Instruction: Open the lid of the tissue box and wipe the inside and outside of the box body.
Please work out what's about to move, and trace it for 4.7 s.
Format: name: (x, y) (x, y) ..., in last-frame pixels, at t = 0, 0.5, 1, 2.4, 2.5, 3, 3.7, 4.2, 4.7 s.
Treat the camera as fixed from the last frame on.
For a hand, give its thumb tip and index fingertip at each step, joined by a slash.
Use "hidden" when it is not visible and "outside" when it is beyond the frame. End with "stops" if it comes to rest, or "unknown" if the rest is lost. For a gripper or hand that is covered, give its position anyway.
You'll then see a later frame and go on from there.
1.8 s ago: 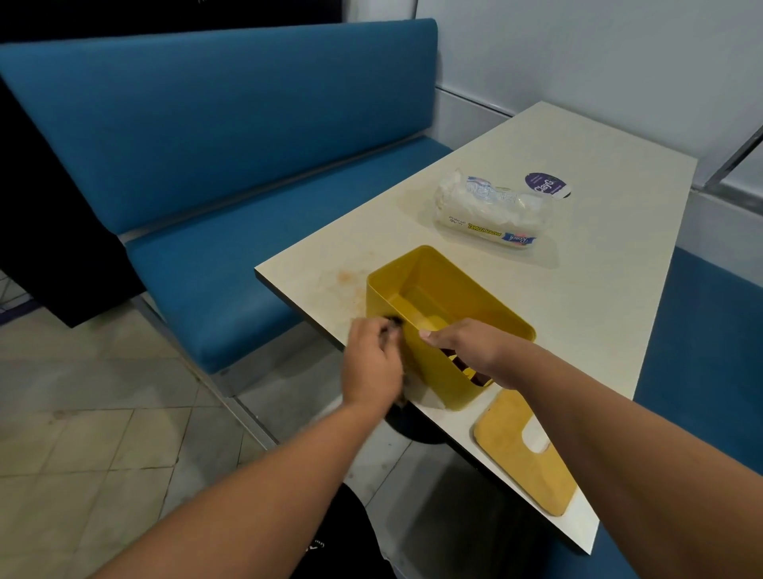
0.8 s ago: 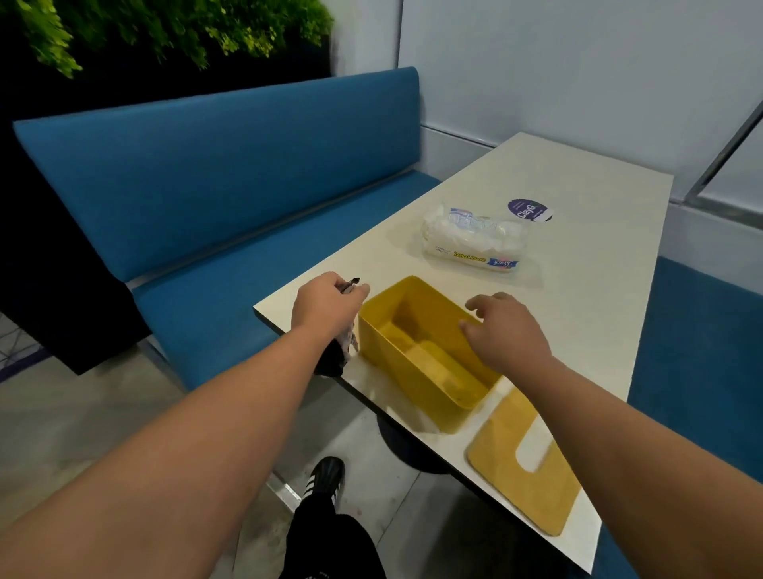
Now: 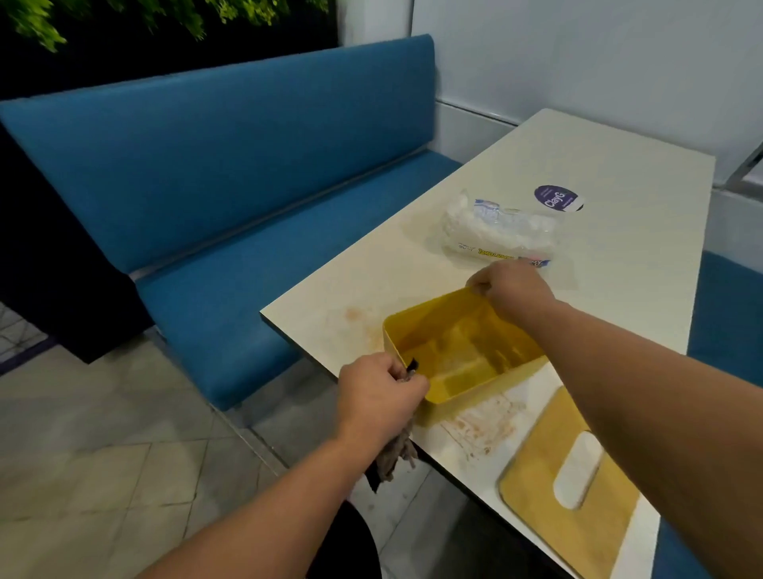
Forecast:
black and grey cloth: (393, 446) (371, 424) (403, 397) (431, 424) (432, 427) (435, 420) (354, 398) (385, 383) (377, 394)
left hand: (415, 378)/(404, 394) (372, 362)/(363, 373) (384, 356)/(388, 347) (404, 375)/(405, 366) (407, 378)/(410, 374) (405, 370)/(411, 375) (352, 340)/(355, 348) (380, 329)/(386, 326) (376, 351)/(385, 351)
right hand: (495, 291)/(472, 292) (414, 322)/(421, 347) (398, 349)/(403, 371) (400, 346)/(396, 362) (400, 347)/(397, 355) (403, 344)/(401, 370) (399, 336)/(405, 344) (395, 337)/(425, 374) (395, 338)/(428, 368)

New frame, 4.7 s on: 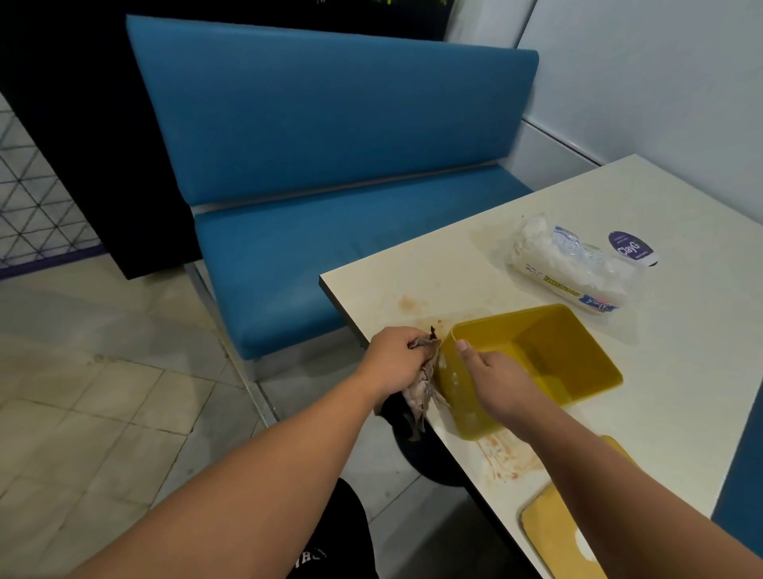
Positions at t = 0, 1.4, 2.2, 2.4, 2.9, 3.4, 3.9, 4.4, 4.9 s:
black and grey cloth: (418, 387) (424, 415) (431, 407) (438, 399) (438, 380) (422, 398) (425, 395) (463, 430) (473, 463)
left hand: (429, 346)/(436, 348) (433, 365)/(430, 369) (440, 358)/(441, 358) (442, 349)/(443, 351) (444, 327)/(444, 323) (430, 348)/(437, 341) (430, 343)/(434, 335) (459, 379)/(469, 380) (464, 420)/(474, 422)
right hand: (460, 338)/(487, 377) (460, 338)/(487, 375) (461, 334)/(469, 387) (461, 338)/(464, 381) (458, 337)/(469, 388) (460, 339)/(467, 386) (459, 338)/(470, 383) (460, 338)/(486, 374) (460, 338)/(490, 374)

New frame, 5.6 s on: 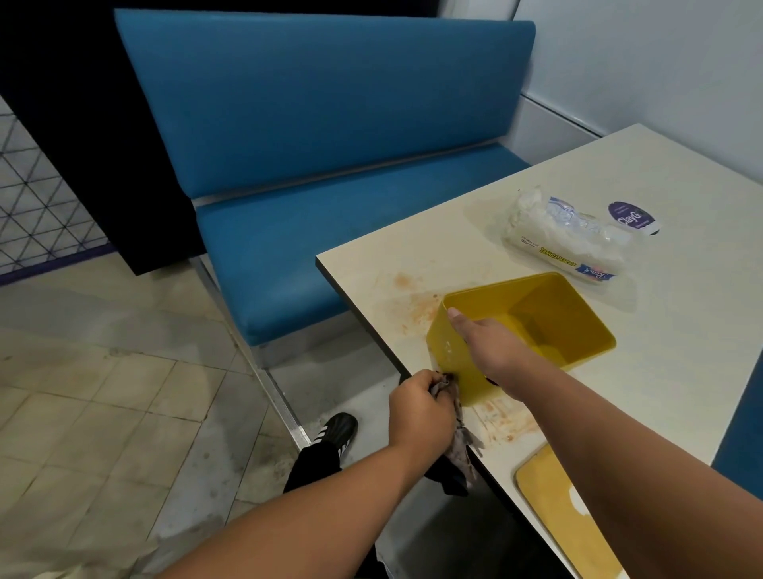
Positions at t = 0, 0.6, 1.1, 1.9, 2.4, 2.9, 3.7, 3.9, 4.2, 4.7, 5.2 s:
yellow tissue box body: (522, 333) (522, 333) (523, 333) (523, 333) (524, 332) (524, 333) (524, 332) (524, 331) (525, 333) (524, 337) (484, 284)
black and grey cloth: (458, 439) (468, 444) (444, 396) (446, 389) (462, 418) (431, 354) (449, 380) (455, 382) (454, 366) (399, 381) (360, 327)
left hand: (450, 380)/(456, 384) (464, 387)/(469, 391) (428, 345)/(434, 348) (433, 335)/(440, 341) (452, 366)/(461, 361) (438, 334)/(421, 306) (437, 337)/(443, 335) (447, 343)/(450, 333) (442, 330)/(446, 323) (397, 333)/(404, 331) (366, 288)/(370, 285)
right hand: (451, 307)/(482, 340) (450, 307)/(483, 338) (451, 306)/(484, 337) (450, 306)/(484, 337) (452, 306)/(479, 339) (451, 307)/(480, 340) (451, 306)/(475, 343) (450, 307)/(478, 348) (451, 306)/(473, 344) (465, 287)/(476, 313) (504, 282)/(506, 295)

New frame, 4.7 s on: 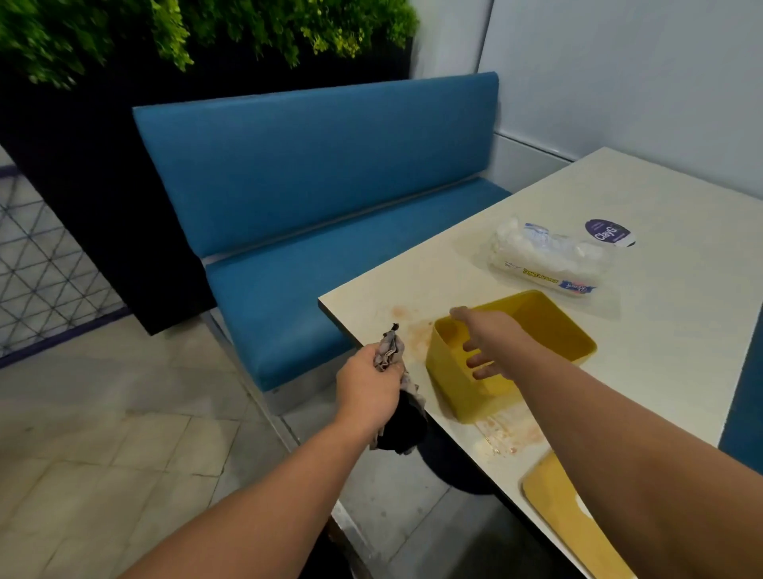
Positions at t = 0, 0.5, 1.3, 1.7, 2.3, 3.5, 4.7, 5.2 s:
yellow tissue box body: (510, 351) (474, 311) (481, 331) (481, 322) (490, 341) (493, 332) (500, 281) (506, 307)
black and grey cloth: (401, 402) (361, 357) (533, 372) (522, 375) (481, 298) (404, 311) (536, 280) (453, 279)
left hand: (395, 359)/(401, 356) (364, 321)/(367, 317) (511, 379)/(532, 364) (510, 382)/(521, 383) (472, 286)/(487, 283) (409, 261)/(420, 267) (533, 278)/(545, 273) (476, 227)/(482, 234)
right hand: (451, 310)/(465, 334) (486, 303)/(487, 314) (530, 303)/(521, 304) (525, 297)/(512, 305) (522, 298)/(507, 299) (542, 309)/(525, 313) (551, 219)/(543, 264) (542, 222)/(522, 258)

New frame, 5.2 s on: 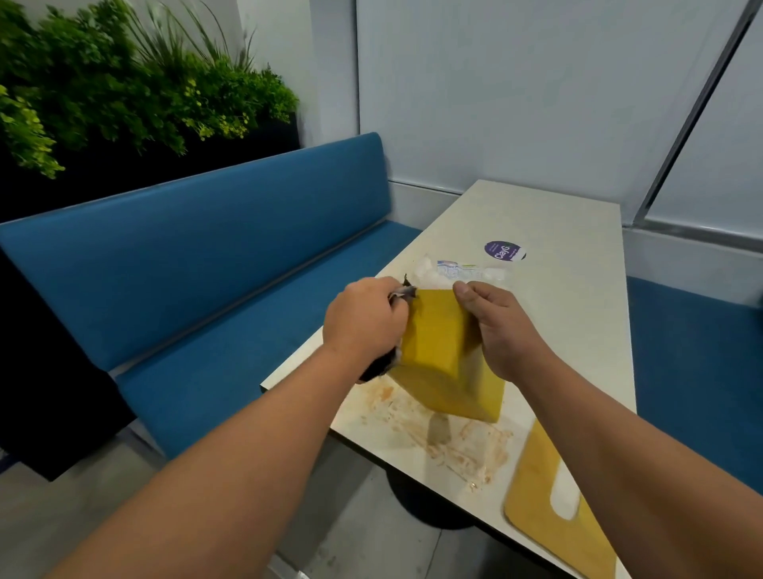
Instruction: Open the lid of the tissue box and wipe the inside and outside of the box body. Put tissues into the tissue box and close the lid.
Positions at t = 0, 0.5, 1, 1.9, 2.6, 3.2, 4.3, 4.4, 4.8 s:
yellow tissue box body: (444, 351) (454, 354) (454, 345) (442, 400) (441, 415) stops
black and grey cloth: (391, 340) (429, 363) (425, 352) (354, 370) (373, 303) (537, 342) (572, 363) stops
left hand: (399, 289)/(405, 293) (442, 293)/(443, 299) (431, 291)/(435, 294) (387, 332)/(383, 344) (392, 273)/(385, 270) (506, 318)/(514, 312) (474, 258)/(469, 272) (439, 247)/(429, 259) (436, 256)/(429, 281)
right hand: (451, 276)/(444, 307) (450, 279)/(446, 309) (452, 280)/(451, 312) (512, 390)/(514, 378) (477, 315)/(494, 312) (559, 333)/(559, 329) (552, 294)/(563, 294) (528, 282)/(539, 285) (504, 276)/(505, 286)

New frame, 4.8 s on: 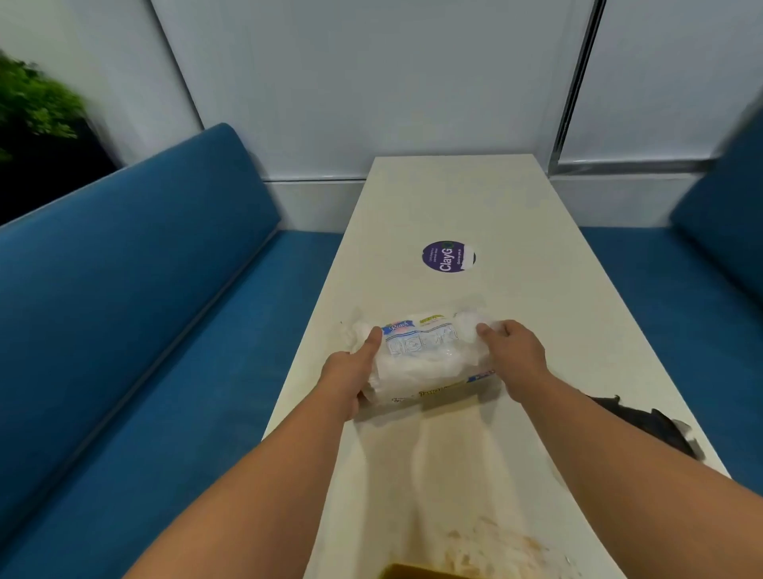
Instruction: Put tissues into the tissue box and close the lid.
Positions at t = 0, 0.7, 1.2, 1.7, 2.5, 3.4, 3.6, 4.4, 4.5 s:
stack of white tissues: (426, 356) (426, 354) (376, 365) (352, 375) (343, 343) outside outside outside outside
clear printed plastic tissue wrapper: (427, 353) (430, 350) (447, 357) (440, 366) (453, 400) stops
left hand: (377, 326)/(378, 362) (404, 336)/(393, 360) (357, 355)/(352, 354) (320, 364)/(318, 362) (271, 333)/(287, 330) outside outside outside outside
right hand: (485, 322)/(488, 333) (508, 330)/(499, 333) (512, 332)/(505, 334) (483, 322)/(492, 302) (467, 336)/(438, 357) outside outside outside outside

